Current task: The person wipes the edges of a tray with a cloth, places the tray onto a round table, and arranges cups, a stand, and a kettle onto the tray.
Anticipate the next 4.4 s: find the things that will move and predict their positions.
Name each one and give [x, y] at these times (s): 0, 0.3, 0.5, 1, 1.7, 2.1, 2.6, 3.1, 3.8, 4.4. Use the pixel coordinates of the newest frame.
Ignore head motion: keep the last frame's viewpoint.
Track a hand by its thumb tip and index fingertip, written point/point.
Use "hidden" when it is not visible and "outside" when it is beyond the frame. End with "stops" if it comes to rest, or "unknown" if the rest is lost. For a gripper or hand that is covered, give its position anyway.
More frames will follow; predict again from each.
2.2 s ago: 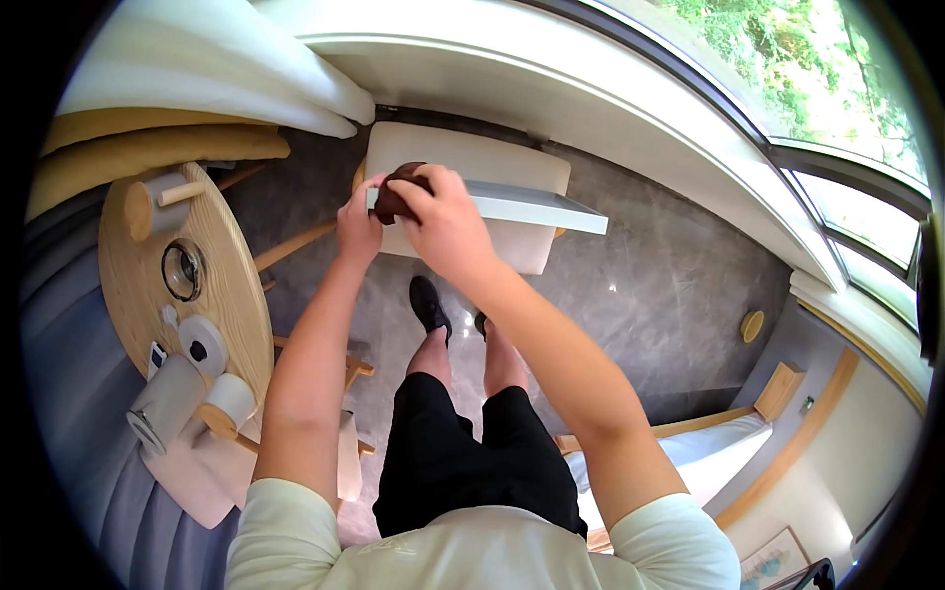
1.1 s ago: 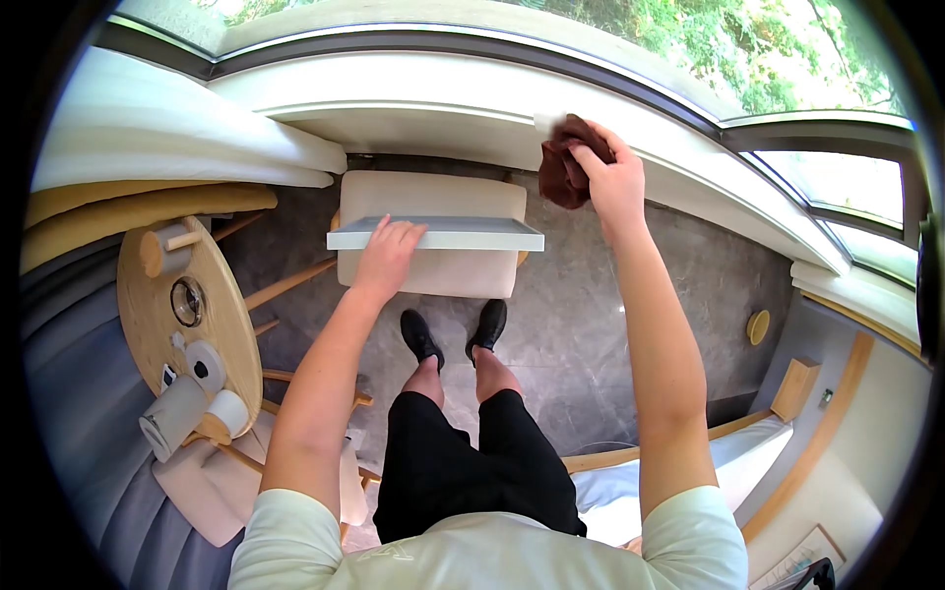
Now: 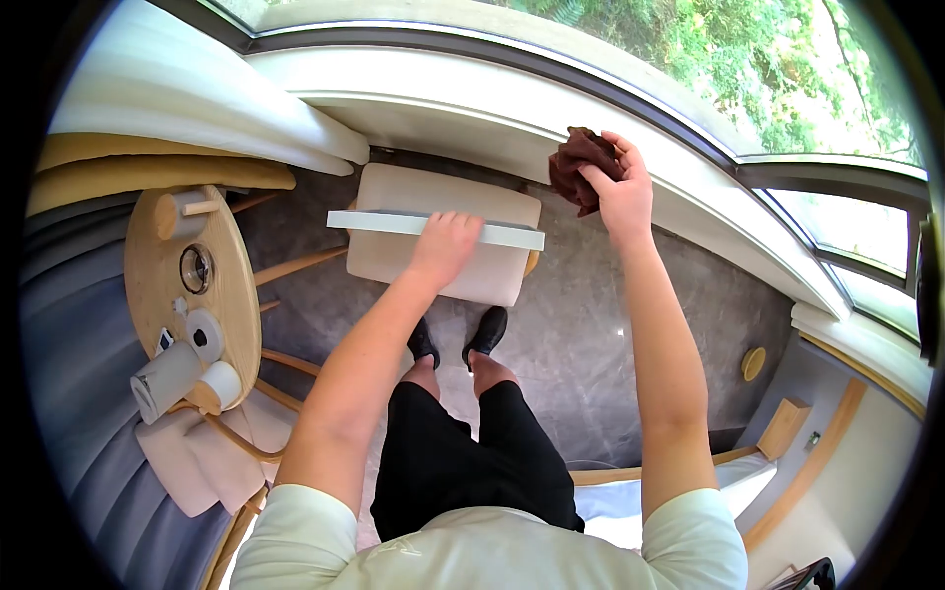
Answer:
pale blue rectangular tray: [436, 227] [436, 227] [455, 227] [474, 249] [458, 255] [421, 246] [397, 242] [389, 244] [400, 247] [405, 246]
dark brown cloth: [582, 168] [584, 177] [586, 187] [614, 201] [545, 221] [513, 211] [498, 204] [414, 265] [334, 248] [348, 245]
left hand: [467, 237]/[475, 225] [443, 234]/[452, 216] [434, 238]/[443, 218] [417, 250]/[425, 236] [386, 244]/[388, 232] [378, 243]/[365, 198] [351, 246]/[342, 205] [346, 248]/[338, 211] stops
right hand: [582, 163]/[600, 134] [591, 171]/[610, 137] [594, 182]/[613, 147] [625, 196]/[647, 162] [551, 227]/[565, 197] [517, 223]/[530, 195] [498, 209]/[522, 176] [441, 226]/[441, 203] [326, 263]/[304, 242] [342, 257]/[324, 241]

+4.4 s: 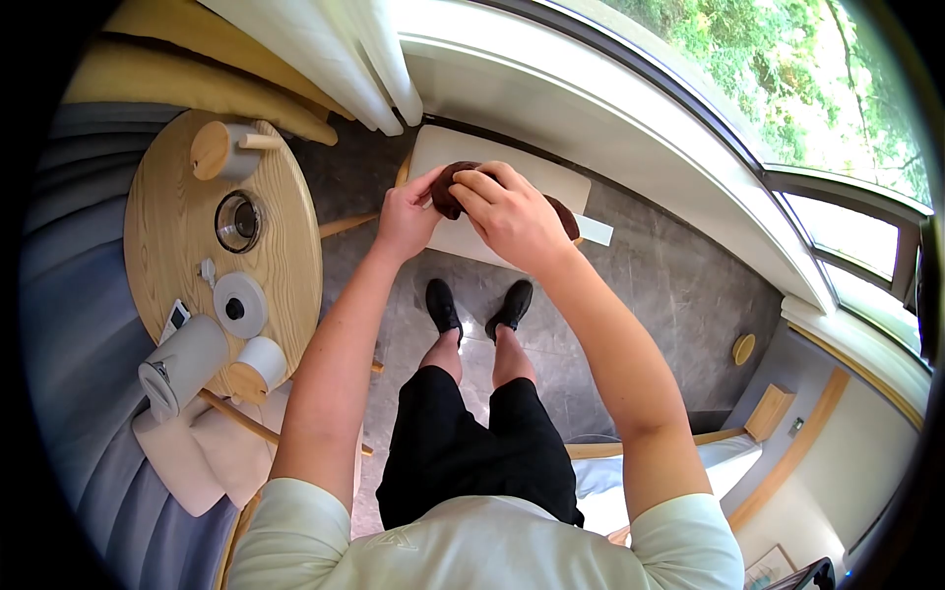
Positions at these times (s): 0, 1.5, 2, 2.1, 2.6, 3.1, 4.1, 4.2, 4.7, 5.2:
dark brown cloth: [487, 198] [499, 192] [495, 197] [497, 198] [509, 201] [524, 205] [552, 213] [555, 214] [575, 220] [590, 226]
right hand: [475, 211]/[459, 190] [471, 206]/[454, 181] [476, 212]/[458, 187] [479, 213]/[467, 194] [504, 222]/[484, 194] unknown

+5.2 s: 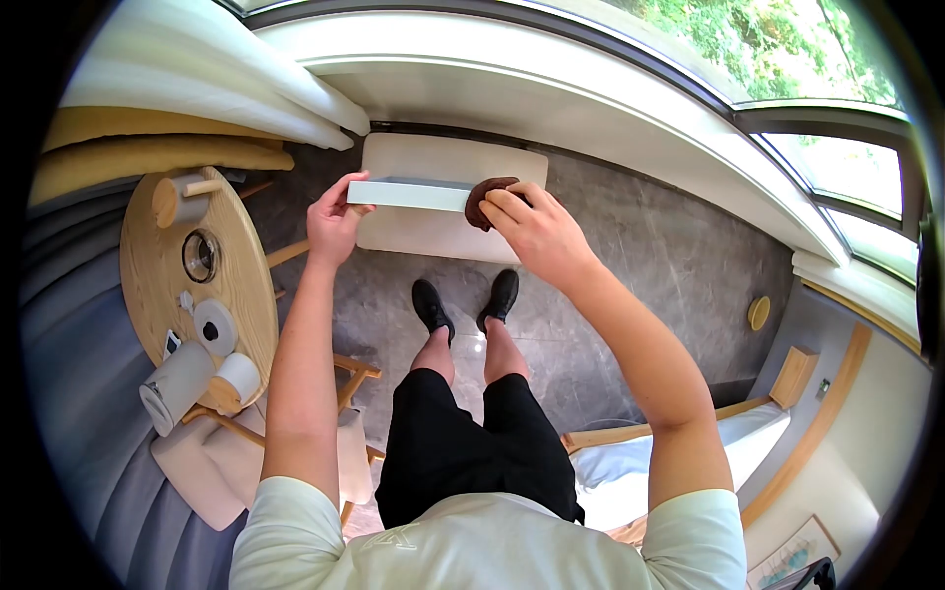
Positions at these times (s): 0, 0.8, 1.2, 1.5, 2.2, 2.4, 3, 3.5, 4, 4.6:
pale blue rectangular tray: [442, 195] [442, 195] [443, 197] [444, 193] [461, 184] [459, 183] [454, 180] [450, 186] [446, 184] [474, 191]
dark brown cloth: [495, 202] [525, 205] [532, 208] [533, 203] [535, 193] [535, 193] [530, 193] [543, 200] [553, 198] [586, 215]
left hand: [371, 198]/[364, 171] [369, 198]/[364, 171] [369, 199]/[363, 171] [372, 199]/[363, 167] [459, 206]/[465, 171] [456, 202]/[463, 177] [490, 210]/[504, 177] [468, 205]/[481, 185] [427, 187]/[442, 172] [393, 198]/[390, 189]
right hand: [510, 228]/[487, 203] [541, 231]/[522, 207] [549, 232]/[530, 210] [547, 228]/[529, 205] [551, 220]/[534, 195] [552, 221]/[535, 195] [547, 220]/[529, 196] [548, 215]/[547, 191] [557, 211]/[558, 186] [588, 222]/[595, 195]

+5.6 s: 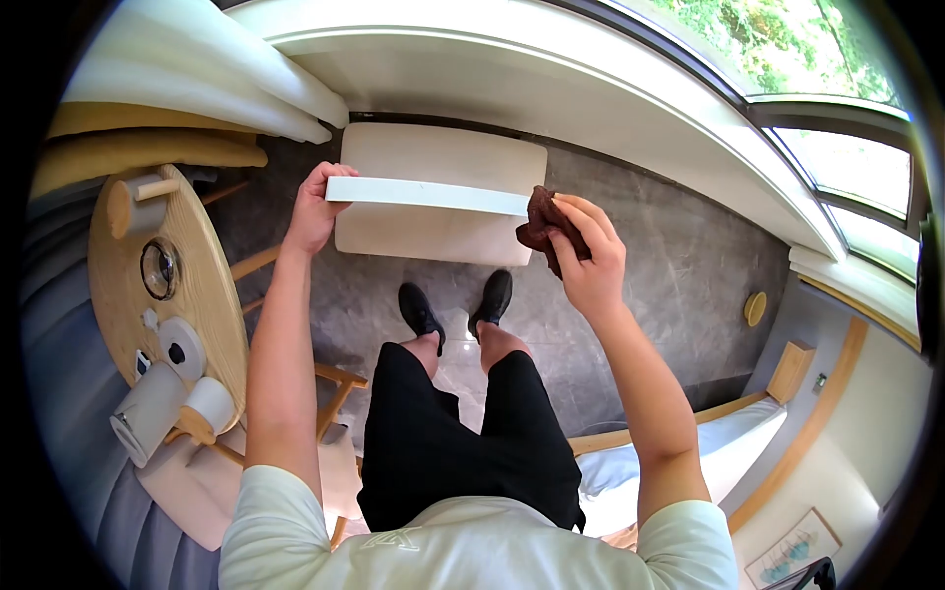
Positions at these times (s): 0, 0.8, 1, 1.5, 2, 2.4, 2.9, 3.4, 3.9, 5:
pale blue rectangular tray: [440, 195] [415, 207] [411, 206] [418, 208] [407, 206] [409, 205] [418, 205] [418, 211] [423, 209] [415, 207]
dark brown cloth: [546, 229] [458, 249] [457, 248] [355, 198] [348, 198] [329, 195] [334, 199] [338, 199] [356, 199] [344, 199]
left hand: [357, 195]/[343, 186] [336, 205]/[324, 200] [331, 207]/[328, 187] [327, 213]/[324, 186] [317, 210]/[318, 183] [317, 208]/[319, 197] [321, 207]/[322, 186] [321, 212]/[321, 190] [323, 208]/[321, 191] [319, 208]/[314, 184]
right hand: [552, 231]/[558, 205] [458, 251]/[458, 231] [458, 249]/[457, 228] [370, 220]/[349, 195] [334, 220]/[314, 200] [304, 221]/[286, 201] [326, 228]/[308, 206] [338, 231]/[319, 209] [355, 229]/[338, 206] [322, 221]/[311, 204]

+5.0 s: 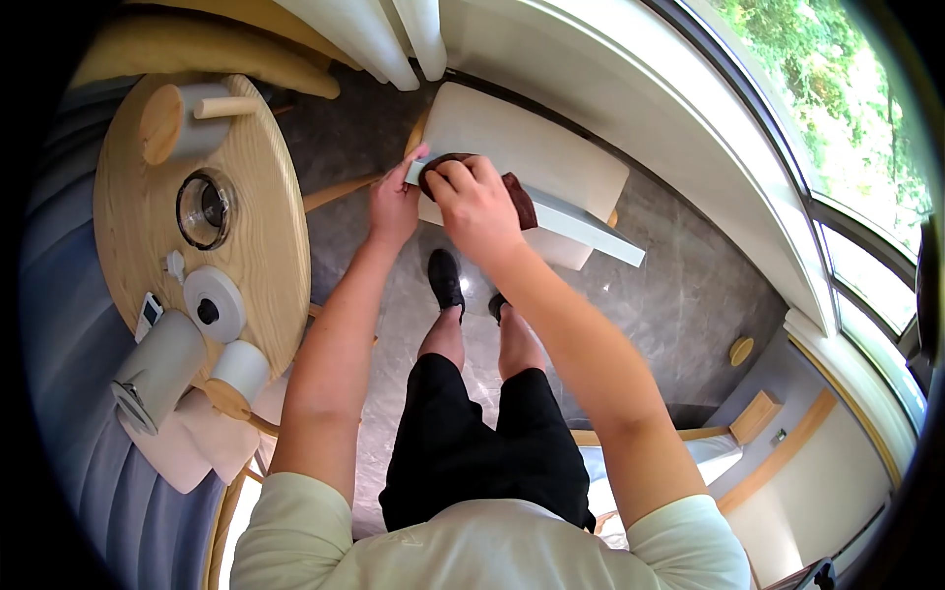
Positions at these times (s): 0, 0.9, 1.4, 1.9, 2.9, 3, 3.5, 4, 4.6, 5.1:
dark brown cloth: [475, 184] [470, 188] [520, 204] [553, 217] [561, 219] [551, 216] [552, 200] [510, 195] [524, 203] [556, 219]
right hand: [441, 200]/[433, 177] [462, 223]/[446, 192] [510, 235]/[496, 205] [544, 246]/[531, 219] [538, 237]/[530, 214] [525, 233]/[517, 210] [544, 227]/[535, 199] [494, 217]/[481, 185] [519, 234]/[508, 199] [551, 251]/[542, 216]

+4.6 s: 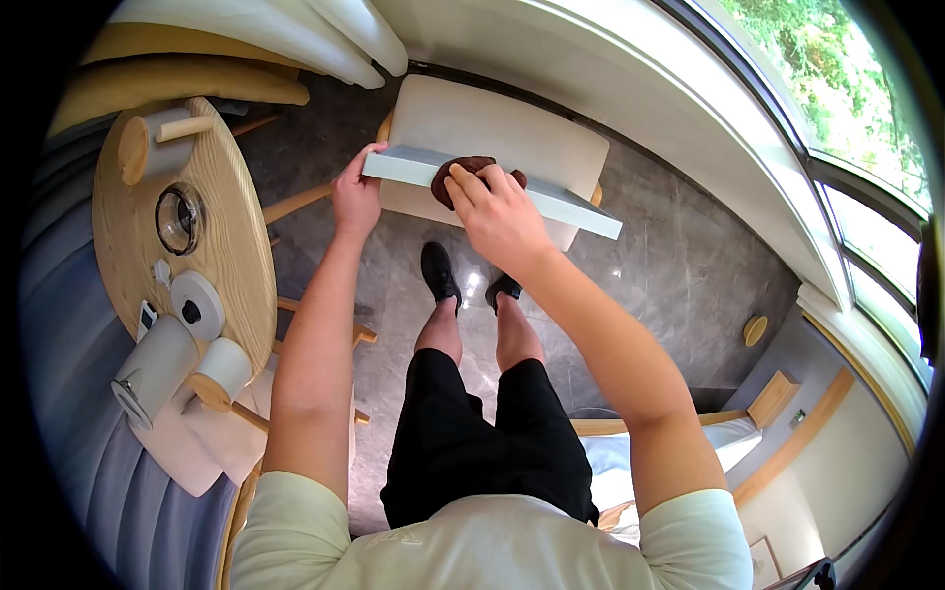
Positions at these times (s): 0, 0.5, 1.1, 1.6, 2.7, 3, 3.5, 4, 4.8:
pale blue rectangular tray: [493, 186] [492, 187] [491, 187] [489, 186] [496, 190] [521, 197] [534, 202] [551, 202] [576, 206]
dark brown cloth: [472, 180] [510, 193] [551, 209] [583, 221] [623, 235] [626, 236] [625, 234] [638, 237] [651, 243]
left hand: [379, 162]/[380, 143] [380, 164]/[379, 147] [381, 166]/[381, 148] [380, 164]/[380, 147] [374, 164]/[379, 147] [383, 176]/[363, 141] [579, 241]/[597, 209] [579, 235]/[595, 213] [587, 228]/[604, 211]
right hand: [470, 212]/[454, 177] [508, 228]/[493, 191] [548, 242]/[535, 206] [576, 251]/[570, 217] [614, 263]/[610, 232] [614, 264]/[612, 232] [614, 264]/[611, 234] [630, 267]/[627, 239] [644, 263]/[653, 241]

